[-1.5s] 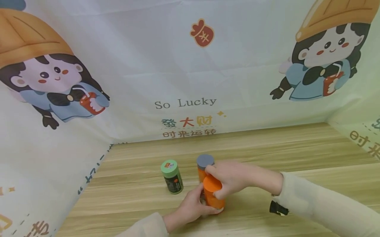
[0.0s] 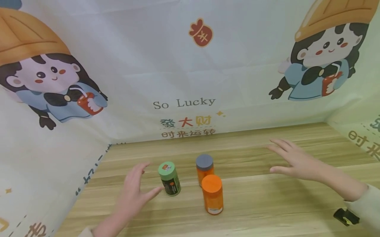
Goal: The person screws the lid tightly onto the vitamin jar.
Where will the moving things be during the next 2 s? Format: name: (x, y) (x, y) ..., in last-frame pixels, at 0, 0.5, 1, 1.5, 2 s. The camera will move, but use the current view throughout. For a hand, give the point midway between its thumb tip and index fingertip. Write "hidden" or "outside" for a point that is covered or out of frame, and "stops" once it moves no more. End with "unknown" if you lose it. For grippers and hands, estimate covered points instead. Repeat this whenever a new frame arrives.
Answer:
left hand: (155, 171) (127, 174) (124, 181) (126, 179) (147, 178)
right hand: (256, 155) (279, 151) (285, 149) (277, 151) (233, 157)

